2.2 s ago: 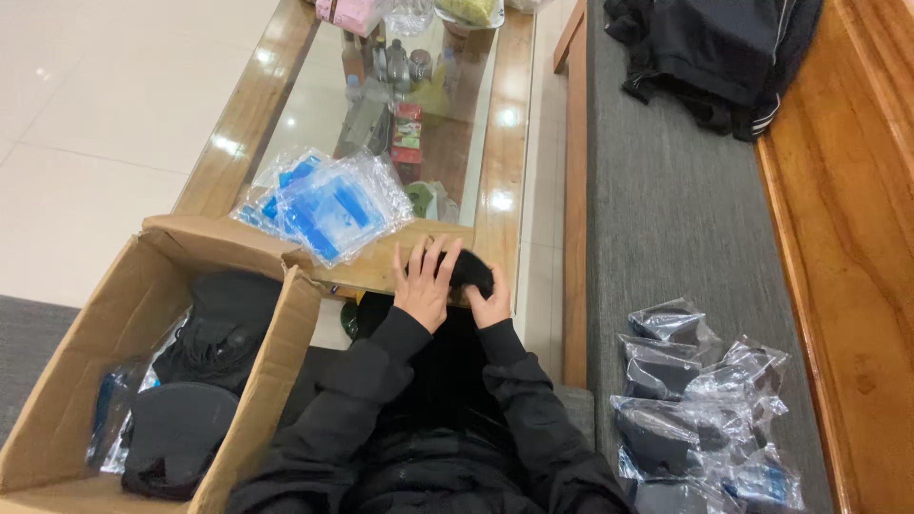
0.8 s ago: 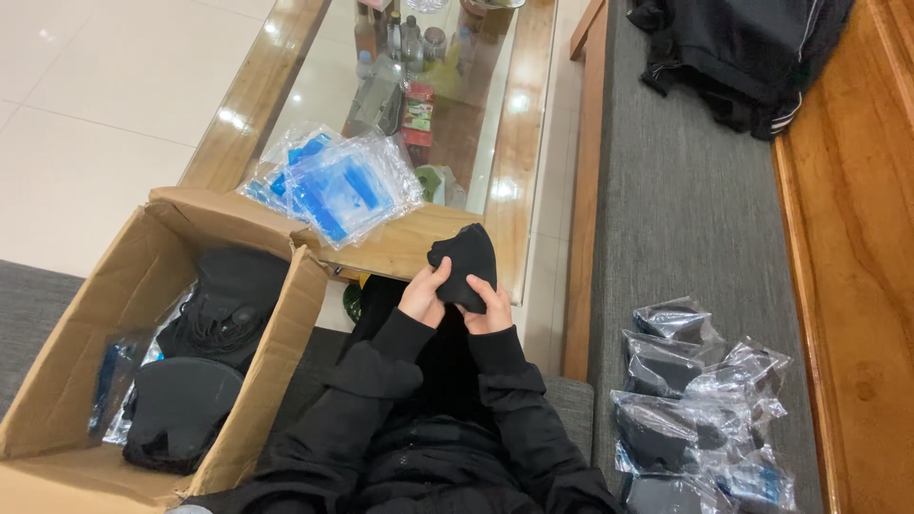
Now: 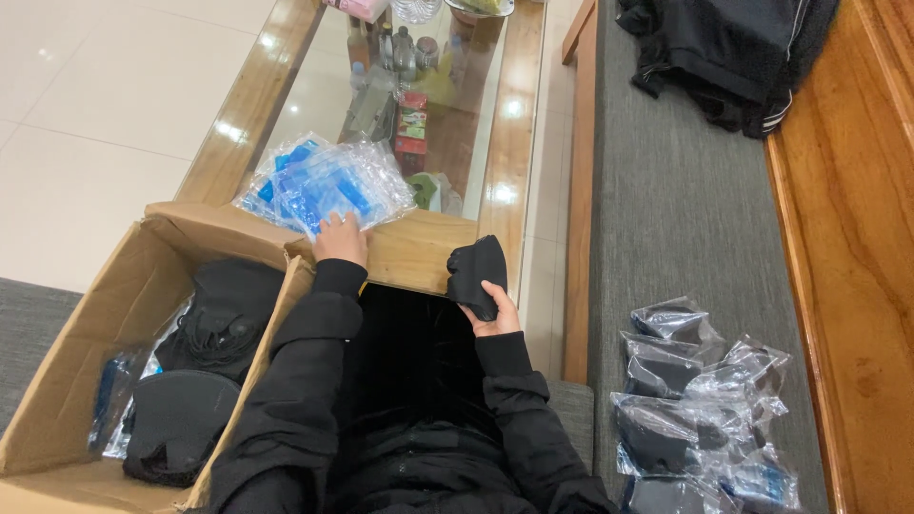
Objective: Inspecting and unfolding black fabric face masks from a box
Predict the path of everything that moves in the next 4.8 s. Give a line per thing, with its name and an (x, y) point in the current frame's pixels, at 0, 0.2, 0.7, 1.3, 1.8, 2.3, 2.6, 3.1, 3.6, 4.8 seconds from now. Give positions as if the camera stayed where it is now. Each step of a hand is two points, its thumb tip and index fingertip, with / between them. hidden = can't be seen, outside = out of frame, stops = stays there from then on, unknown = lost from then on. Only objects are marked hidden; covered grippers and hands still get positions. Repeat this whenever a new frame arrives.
small stack of black face masks: (477, 276) (476, 275) (475, 275) (459, 275) (382, 275) (380, 272) (405, 265) (545, 261) (502, 268) (484, 285)
clear plastic bag with blue print: (347, 190) (346, 186) (346, 188) (352, 189) (351, 191) (314, 138) (370, 148) (434, 253) (429, 254) (422, 250)
left hand: (363, 235)/(351, 223) (352, 233)/(348, 227) (346, 224)/(337, 205) (362, 226)/(352, 222) (355, 222)/(351, 217) (302, 164)/(307, 156) (340, 194)/(346, 166) (436, 292)/(438, 265) (463, 278)/(451, 264) (449, 275)/(450, 273)
right hand: (481, 277)/(486, 279) (481, 276)/(485, 277) (477, 277)/(483, 279) (457, 283)/(472, 274) (376, 272)/(385, 215) (389, 258)/(401, 219) (414, 265)/(413, 215) (553, 269)/(566, 255) (499, 273)/(520, 248) (485, 283)/(492, 265)

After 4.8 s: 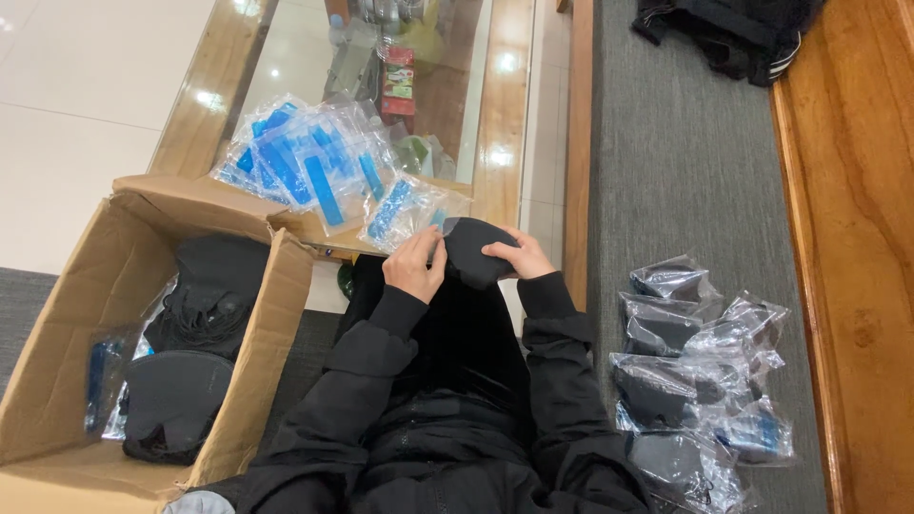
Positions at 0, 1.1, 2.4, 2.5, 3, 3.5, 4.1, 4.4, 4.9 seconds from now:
small stack of black face masks: (477, 251) (466, 254) (458, 244) (451, 244) (457, 256) (445, 240) (441, 288) (406, 258) (468, 223)
clear plastic bag with blue print: (410, 217) (423, 210) (419, 228) (416, 233) (430, 246) (435, 240) (440, 290) (415, 259) (466, 223)
left hand: (440, 242)/(441, 240) (429, 238)/(399, 211) (464, 290)/(471, 280) (466, 294)/(467, 289) (405, 258)/(388, 210) (438, 268)/(443, 265) (435, 283)/(438, 263) (397, 250)/(403, 235) (445, 257)/(415, 183)
right hand: (478, 249)/(484, 230) (474, 239)/(482, 225) (477, 236)/(484, 234) (476, 232)/(477, 235) (474, 250)/(481, 226) (451, 274)/(474, 217) (451, 285)/(458, 243) (476, 250)/(525, 207) (475, 243)/(522, 186)

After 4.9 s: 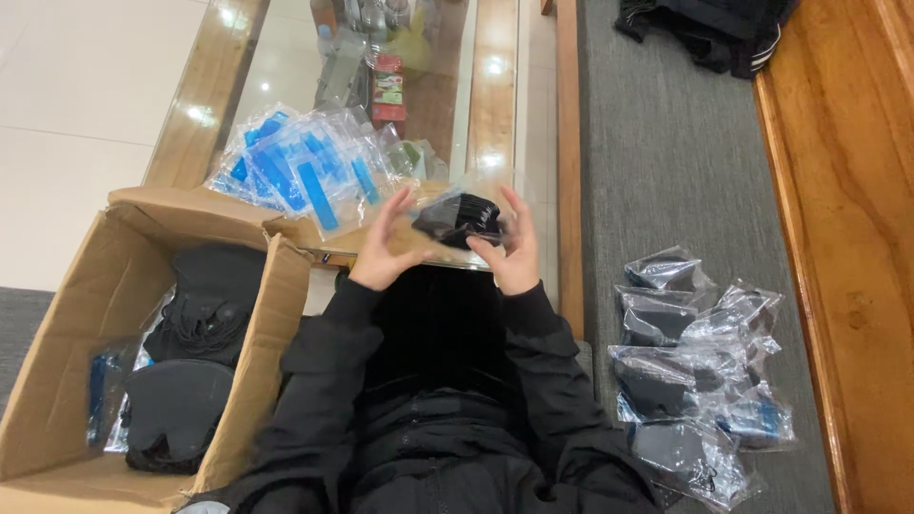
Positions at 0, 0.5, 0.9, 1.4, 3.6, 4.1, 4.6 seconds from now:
small stack of black face masks: (458, 221) (465, 236) (472, 237) (479, 240) (657, 366) (650, 368) (639, 371)
clear plastic bag with blue print: (457, 221) (465, 233) (472, 234) (476, 240) (670, 365) (665, 366) (658, 367)
pile of clear and blue plastic bags: (297, 167) (297, 167) (297, 167) (297, 161) (272, 148) stops
thick stack of black face masks: (177, 414) (177, 414) (177, 414) (177, 414) (177, 414) (177, 414) (137, 369)
left hand: (437, 256)/(405, 184) (451, 239)/(452, 204) (435, 261)/(432, 202) (387, 226)/(357, 197) unknown
right hand: (467, 241)/(510, 182) (460, 250)/(492, 191) (468, 250)/(495, 201) (483, 249)/(511, 213) (658, 366)/(702, 381) (622, 348)/(644, 339) (428, 320)/(419, 316)

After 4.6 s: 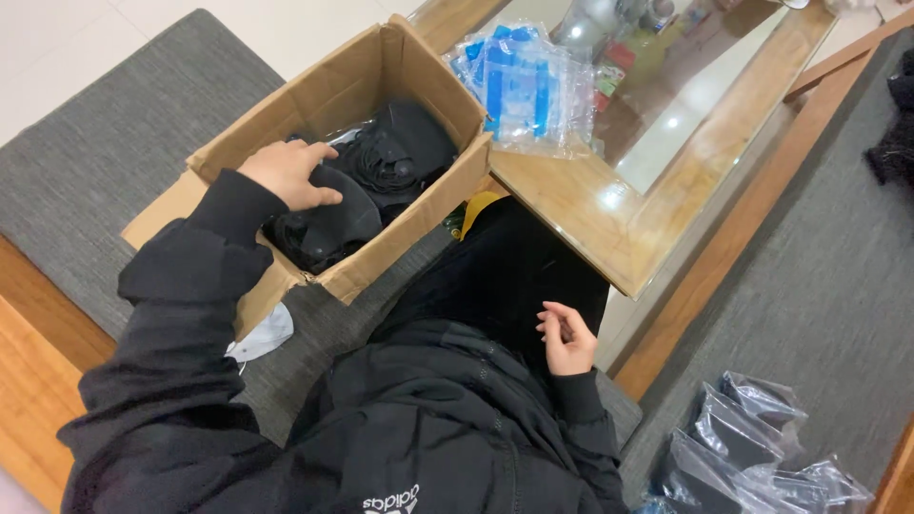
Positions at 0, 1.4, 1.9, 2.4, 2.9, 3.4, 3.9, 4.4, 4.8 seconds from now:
thick stack of black face masks: (326, 218) (493, 190) (596, 218) (593, 213) (540, 235) (528, 234) (515, 228) stops
single black face mask: hidden hidden hidden hidden hidden hidden (548, 227) (557, 228) (592, 232)
left hand: (335, 196)/(331, 155) (481, 197)/(489, 155) (602, 225)/(631, 192) (581, 232)/(608, 180) (552, 262)/(542, 237) (536, 248)/(533, 240) (529, 248)/(524, 238) (531, 246)/(530, 237) (523, 239)/(525, 232)
right hand: (550, 313)/(544, 305) (553, 269)/(567, 245) (592, 233)/(616, 215) (585, 232)/(606, 218) (552, 250)/(572, 238) (542, 263)/(583, 239) (541, 263)/(552, 254) (568, 251)/(571, 249) (597, 256)/(593, 262)

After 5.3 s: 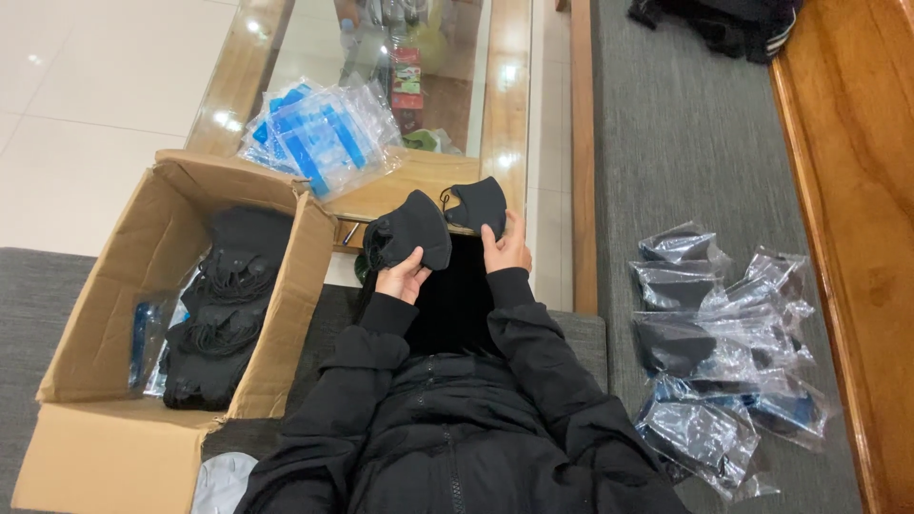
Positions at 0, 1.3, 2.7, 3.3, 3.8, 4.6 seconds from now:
single black face mask: hidden (413, 235) (470, 199) (476, 208) (479, 209) (487, 211)
right hand: (488, 227)/(508, 216) (441, 257)/(455, 222) (488, 224)/(493, 225) (493, 226)/(507, 216) (494, 227)/(505, 215) (437, 260)/(451, 219)

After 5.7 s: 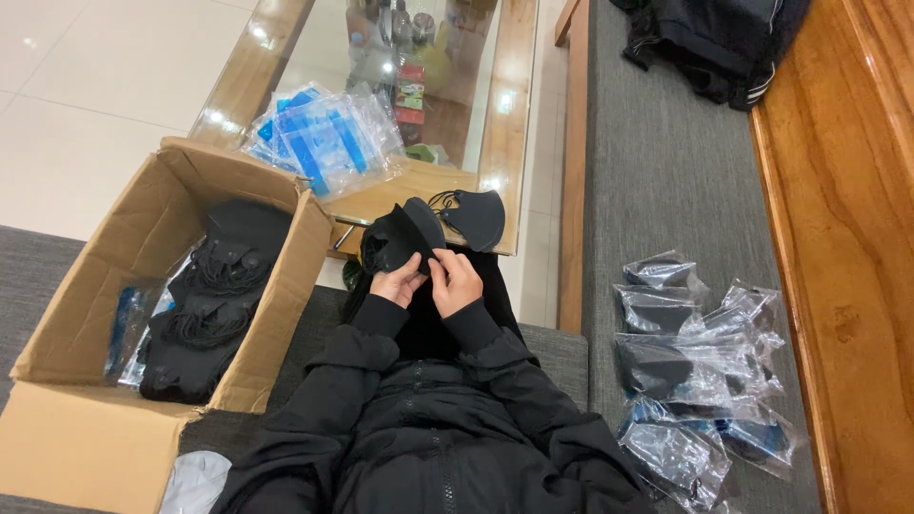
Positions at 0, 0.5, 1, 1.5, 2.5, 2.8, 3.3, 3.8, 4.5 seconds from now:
single black face mask: (406, 233) (450, 203) (474, 217) (468, 217) (473, 219) (473, 219) (473, 219) (473, 219) hidden
single black face mask: hidden hidden hidden hidden (413, 238) (411, 239) (418, 232) (408, 233) (468, 214)
right hand: (431, 259)/(432, 252) (468, 234)/(471, 230) (487, 235)/(501, 227) (479, 236)/(496, 223) (432, 263)/(447, 228) (432, 263)/(446, 228) (429, 263)/(429, 250) (438, 258)/(437, 251) (481, 236)/(485, 237)

